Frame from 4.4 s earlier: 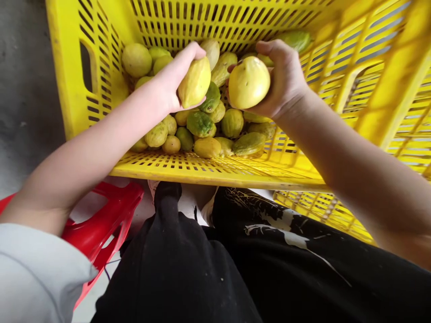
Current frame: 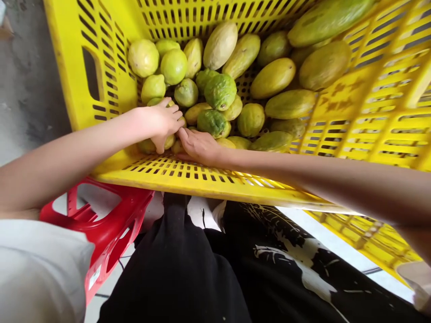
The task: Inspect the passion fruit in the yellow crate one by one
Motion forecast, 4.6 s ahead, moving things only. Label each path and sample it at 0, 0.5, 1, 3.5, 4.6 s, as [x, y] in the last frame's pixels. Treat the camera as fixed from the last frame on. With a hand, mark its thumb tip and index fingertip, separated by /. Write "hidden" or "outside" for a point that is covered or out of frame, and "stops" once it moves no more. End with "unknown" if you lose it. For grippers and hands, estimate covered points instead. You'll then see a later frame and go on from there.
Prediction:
bumpy pale yellow passion fruit: [166, 141] [178, 115] [202, 54] [196, 87] [181, 75]
speckled dark yellow passion fruit: [178, 147] [190, 138] [234, 88] [254, 86] [266, 77]
left hand: [174, 157]/[187, 135] [174, 130]/[188, 107] [198, 78]/[201, 38] [170, 20]/[189, 40] [185, 24]/[173, 41]
right hand: [175, 154]/[174, 136] [183, 138]/[183, 137] [235, 74]/[207, 82] [252, 66]/[240, 66] [266, 50]/[253, 65]

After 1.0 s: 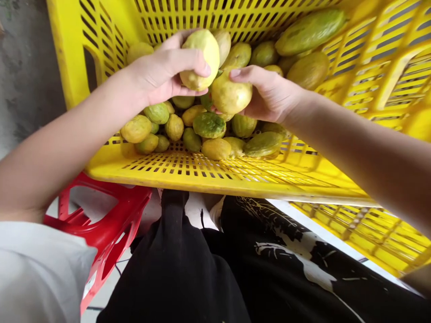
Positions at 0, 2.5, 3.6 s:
bumpy pale yellow passion fruit: [200, 59] [194, 90] [179, 78]
speckled dark yellow passion fruit: [231, 92] [249, 90] [260, 82]
left hand: [199, 80]/[201, 43] [172, 26]/[188, 46] [186, 31]/[174, 45]
right hand: [231, 78]/[206, 85] [247, 72]/[236, 71] [259, 57]/[247, 71]

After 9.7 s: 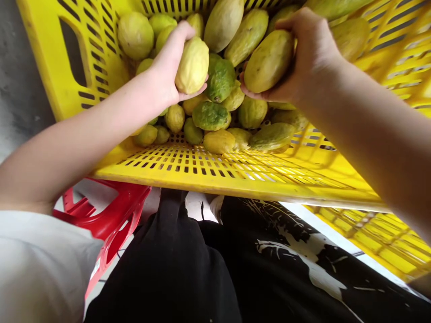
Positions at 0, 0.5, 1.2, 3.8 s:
speckled dark yellow passion fruit: [269, 61] [261, 69] [266, 64] [271, 68]
left hand: [203, 15]/[190, 30] [204, 8]/[201, 32] [192, 20]/[188, 26] unknown
right hand: [272, 31]/[254, 39] [263, 39]/[251, 40] [269, 35]/[249, 45] [274, 38]/[260, 44]

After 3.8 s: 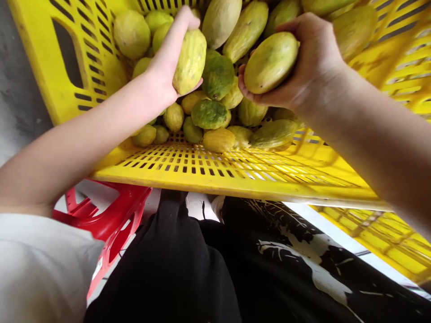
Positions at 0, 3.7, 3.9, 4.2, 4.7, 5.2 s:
bumpy pale yellow passion fruit: hidden hidden [189, 65] [187, 65] [192, 69] [193, 77]
speckled dark yellow passion fruit: [271, 63] [257, 73] [262, 66] [265, 66] [259, 60] [258, 72]
right hand: [274, 32]/[260, 38] [260, 40]/[245, 54] [260, 41]/[250, 48] [268, 42]/[255, 49] [264, 24]/[243, 43] [263, 48]/[243, 53]

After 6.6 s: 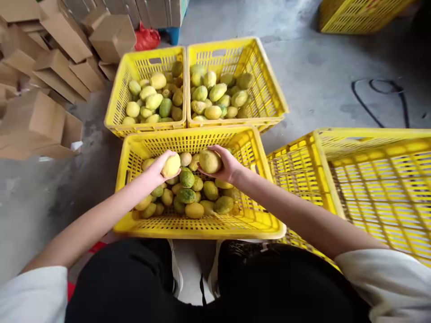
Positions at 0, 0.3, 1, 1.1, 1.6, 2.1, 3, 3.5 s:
bumpy pale yellow passion fruit: [171, 165] [174, 169] [169, 174] [169, 175] [166, 174] [162, 167] [166, 174] [165, 174]
speckled dark yellow passion fruit: [209, 161] [212, 169] [217, 170] [215, 169] [206, 171] [209, 167] [211, 175] [210, 173]
left hand: [178, 151]/[173, 152] [173, 150]/[173, 150] [161, 159]/[167, 158] [159, 161]/[170, 157] [161, 148]/[164, 153] [151, 144]/[157, 146] [153, 151]/[164, 152] [153, 148]/[169, 153]
right hand: [202, 145]/[206, 147] [207, 147]/[207, 149] [211, 149]/[216, 156] [207, 150]/[213, 155] [201, 152]/[202, 156] [205, 141]/[205, 151] [209, 156]/[203, 156] [205, 149]/[206, 157]

